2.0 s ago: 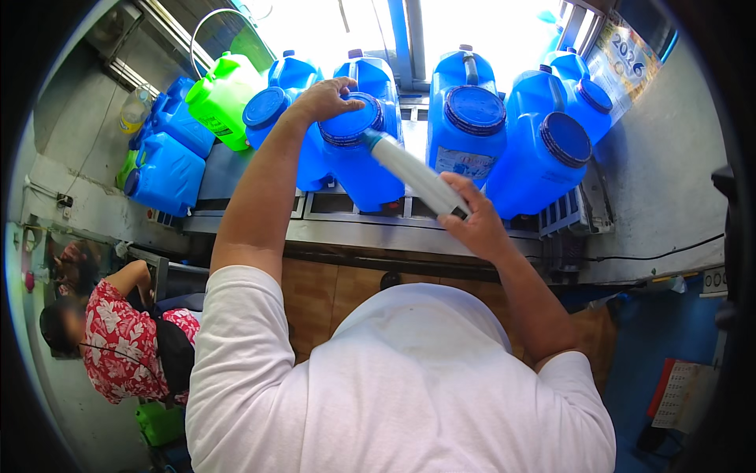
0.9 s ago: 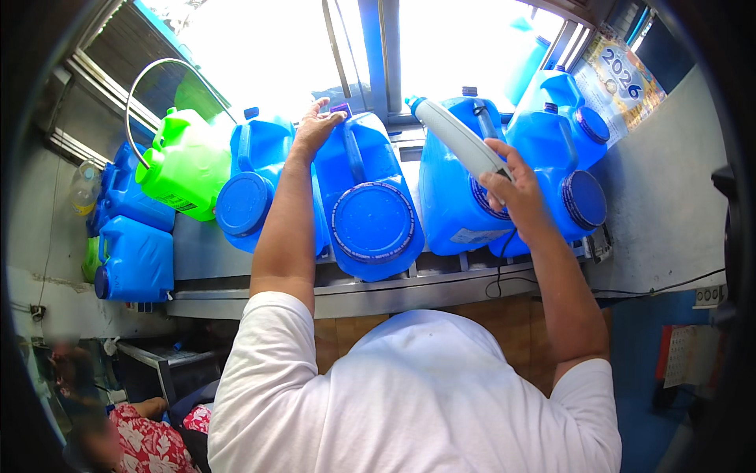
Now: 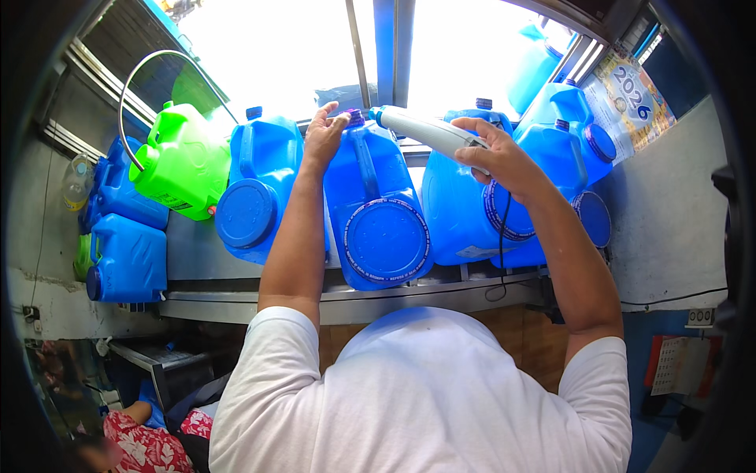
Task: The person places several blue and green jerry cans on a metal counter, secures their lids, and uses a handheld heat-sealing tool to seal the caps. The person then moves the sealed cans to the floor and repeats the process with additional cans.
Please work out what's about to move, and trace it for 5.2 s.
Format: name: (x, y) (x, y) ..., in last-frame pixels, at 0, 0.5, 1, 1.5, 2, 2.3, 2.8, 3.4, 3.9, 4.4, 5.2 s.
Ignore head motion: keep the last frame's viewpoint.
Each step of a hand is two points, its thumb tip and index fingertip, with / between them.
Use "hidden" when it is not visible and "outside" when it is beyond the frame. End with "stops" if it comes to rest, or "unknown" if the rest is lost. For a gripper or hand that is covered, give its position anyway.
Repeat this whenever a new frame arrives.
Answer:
white handheld heat gun: (430, 131) (425, 131) (425, 131) (423, 124) (424, 119) (432, 100) (426, 88) (448, 123) (576, 137) (612, 237) (607, 237)
blue jerry can with sealed lid: (373, 206) (376, 205) (379, 207) (382, 208) (384, 208) (386, 209) (390, 212) (382, 207) (362, 213) (363, 221) (373, 218)
left hand: (345, 117)/(335, 103) (337, 124)/(330, 105) (338, 124)/(333, 104) (342, 124)/(337, 105) (342, 124)/(335, 102) (357, 125)/(351, 102) (365, 125)/(361, 100) (362, 124)/(358, 102) (357, 116)/(341, 109) (339, 123)/(332, 115) (353, 117)/(342, 114)
right hand: (457, 153)/(452, 130) (450, 152)/(446, 126) (450, 149)/(448, 125) (449, 142)/(447, 116) (452, 130)/(447, 108) (463, 103)/(456, 84) (459, 91)/(446, 69) (479, 138)/(465, 109) (605, 164)/(588, 142) (614, 258)/(617, 245) (493, 103)/(490, 92)

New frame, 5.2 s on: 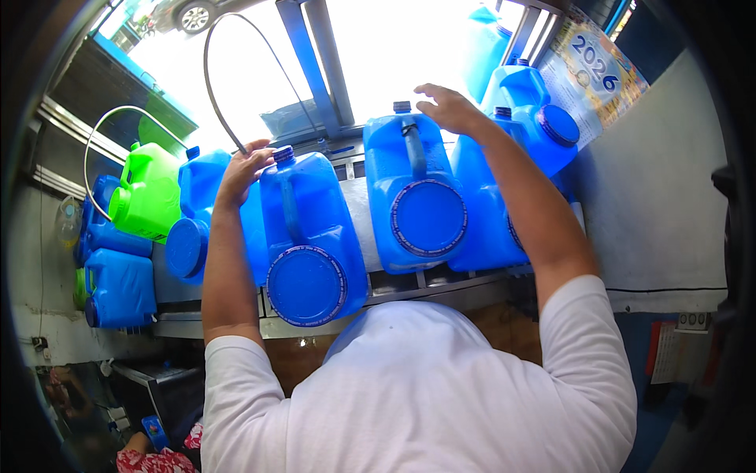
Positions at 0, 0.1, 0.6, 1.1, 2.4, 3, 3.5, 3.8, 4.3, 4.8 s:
blue jerry can with sealed lid: (310, 239) (305, 241) (302, 243) (299, 244) (304, 250) (303, 251) (305, 265) (294, 244) (307, 244) (334, 283)
blue jerry can with label and taped handle: (413, 192) (414, 192) (403, 196) (399, 195) (402, 200) (405, 201) (410, 293) (438, 339) (435, 374) (419, 431)
left hand: (274, 147)/(271, 142) (288, 149)/(278, 145) (297, 155)/(284, 154) (290, 155)/(288, 151) (297, 164)/(297, 155) (301, 154)/(302, 147) (280, 150)/(284, 143) (278, 128)/(270, 121) (270, 127)/(269, 122) (284, 188)/(308, 177)
right hand: (417, 103)/(417, 91) (399, 106)/(400, 97) (402, 111)/(413, 104) (496, 111)/(497, 105) (418, 164)/(419, 139) (400, 167)/(426, 129) (400, 271)/(404, 224) (408, 331)/(422, 288) (423, 366)/(453, 339) (411, 442)/(430, 428)

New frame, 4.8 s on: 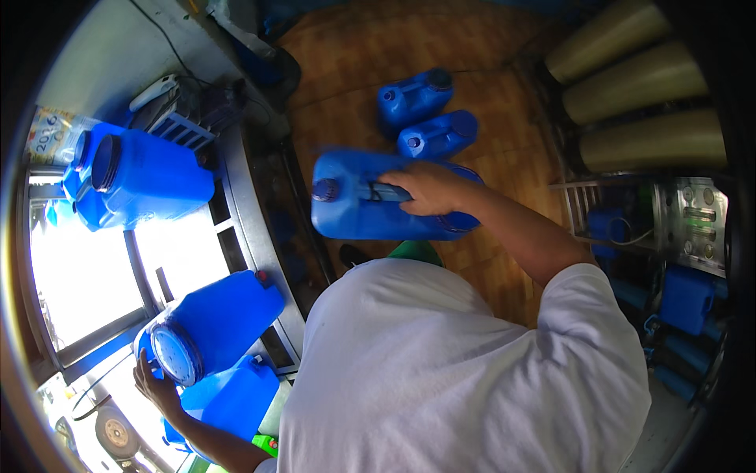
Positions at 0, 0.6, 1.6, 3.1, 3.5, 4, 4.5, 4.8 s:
blue jerry can with sealed lid: (210, 328) (300, 174) (382, 78) (430, 66) (436, 61) (463, 57) stops
blue jerry can with label and taped handle: (390, 196) (477, 191) (461, 165) (480, 180) (496, 170) (497, 166) stops
left hand: (159, 372)/(147, 353) (217, 168)/(204, 162) (378, 79)/(371, 70) (440, 132)/(431, 117) (410, 58)/(390, 57) (416, 82)/(401, 71) (354, 180)/(336, 176) (330, 210)/(311, 210)
right hand: (406, 205)/(383, 183) (471, 196)/(464, 194) (409, 150)/(411, 138) (467, 184)/(473, 199) (488, 174)/(495, 190) (488, 172)/(487, 182) (452, 188)/(455, 191) (426, 198)/(425, 193)

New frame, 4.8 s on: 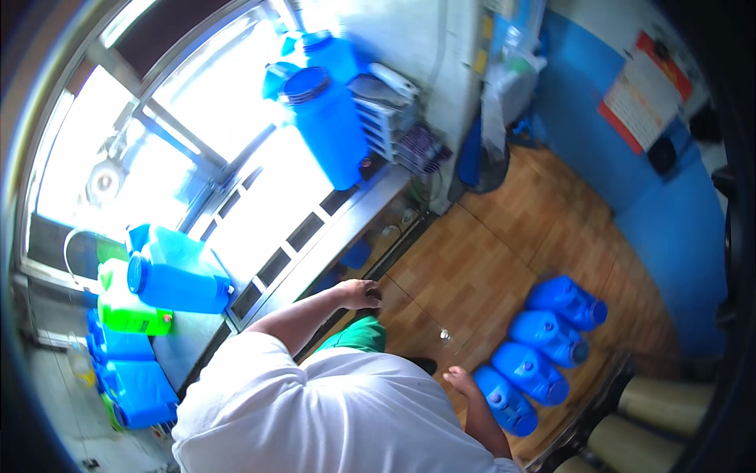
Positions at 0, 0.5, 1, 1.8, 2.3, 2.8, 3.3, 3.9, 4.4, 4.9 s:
blue jerry can with dark blue lid: (325, 124) (325, 124) (314, 130) (243, 271) (446, 426) (482, 456) (484, 453) hidden hidden hidden
blue jerry can with plain lid: (177, 272) (177, 272) (175, 267) (212, 212) (278, 156) (267, 164) (266, 170) (269, 140) (275, 136) (288, 128)
round blue screw lid: (137, 273) (137, 273) (152, 282) (164, 206) (226, 107) (223, 117) (219, 129) (235, 116) (239, 124) (242, 127)
left hand: (379, 307)/(373, 286) (144, 243)/(133, 239) (142, 254)/(138, 251) (176, 166)/(183, 153) (208, 101)/(201, 80) (222, 111)/(209, 99) (236, 142)/(210, 119) (263, 135)/(208, 130) (264, 142)/(207, 130) (266, 149)/(214, 125)
right hand: (444, 374)/(450, 370) (384, 143)/(387, 130) (305, 91)/(318, 71) (239, 309)/(259, 272) (432, 418)/(445, 411) (472, 460)/(478, 456) (450, 428)/(460, 423) (394, 203)/(395, 178) (224, 145)/(232, 100) (245, 143)/(217, 122)

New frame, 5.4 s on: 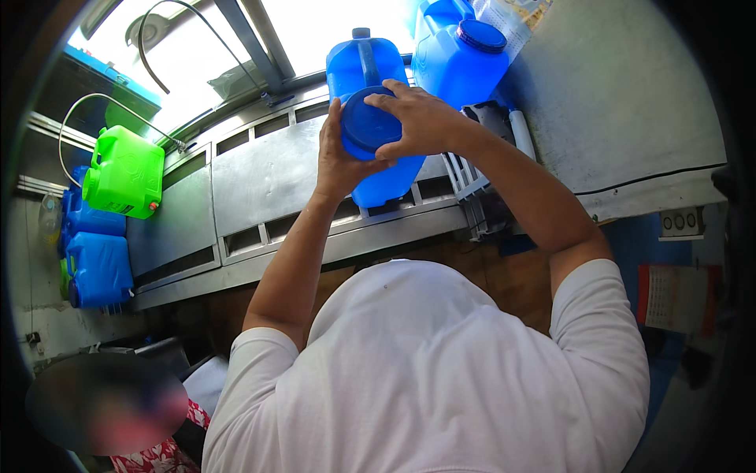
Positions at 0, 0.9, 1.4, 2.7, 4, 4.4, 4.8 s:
blue jerry can with plain lid: (376, 121) (388, 123) (389, 119) (392, 110) stops
green jerry can: (124, 173) (124, 173) (124, 173) (121, 173) (130, 193) (189, 197) (292, 148)
round green screw lid: (91, 184) (91, 184) (91, 184) (88, 187) (96, 210) (148, 228) (262, 168)
round blue screw lid: (372, 119) (387, 119) (388, 115) (395, 115) stops
left hand: (393, 165)/(335, 101) (404, 160)/(345, 100) (413, 158)/(351, 98) (106, 190)/(86, 203) (126, 212)/(98, 213) (193, 237)/(147, 224) (303, 192)/(237, 162)
right hand: (387, 155)/(371, 98) (392, 144)/(363, 92) (389, 144)/(373, 88) (396, 275)/(409, 261) (358, 273)/(371, 256) (332, 263)/(334, 241) (295, 174)/(313, 134)

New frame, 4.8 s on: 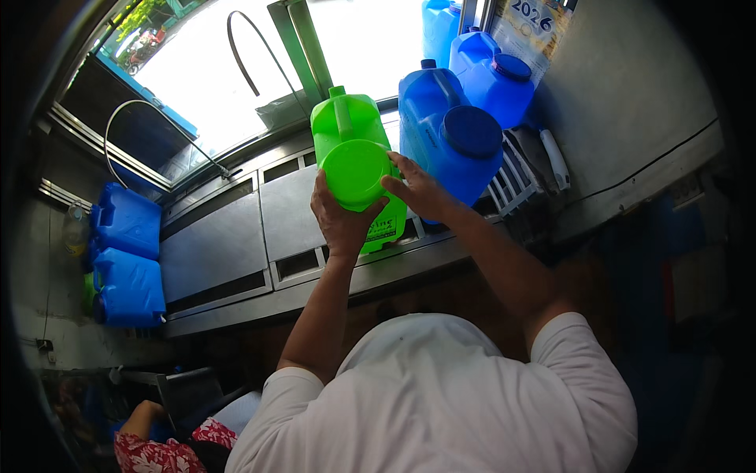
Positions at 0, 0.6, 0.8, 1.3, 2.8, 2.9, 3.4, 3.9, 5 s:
green jerry can: (359, 168) (364, 166) (369, 165) (370, 163) (382, 162) (382, 162) (378, 163) (384, 166) (363, 181)
round green screw lid: (357, 173) (361, 167) (361, 171) (362, 175) (415, 128) (405, 138) (382, 171) (395, 168) (319, 176)
left hand: (382, 203)/(322, 171) (391, 207)/(339, 154) (399, 211)/(351, 155) (403, 211)/(358, 158) (401, 204)/(389, 125) (395, 201)/(367, 119) (392, 208)/(355, 143) (389, 205)/(361, 146) (388, 282)/(354, 255)
right hand: (383, 182)/(390, 151) (378, 192)/(361, 135) (391, 201)/(364, 146) (395, 200)/(367, 150) (411, 141)/(411, 104) (399, 164)/(398, 113) (381, 197)/(367, 147) (409, 158)/(410, 136) (524, 244)/(522, 241)

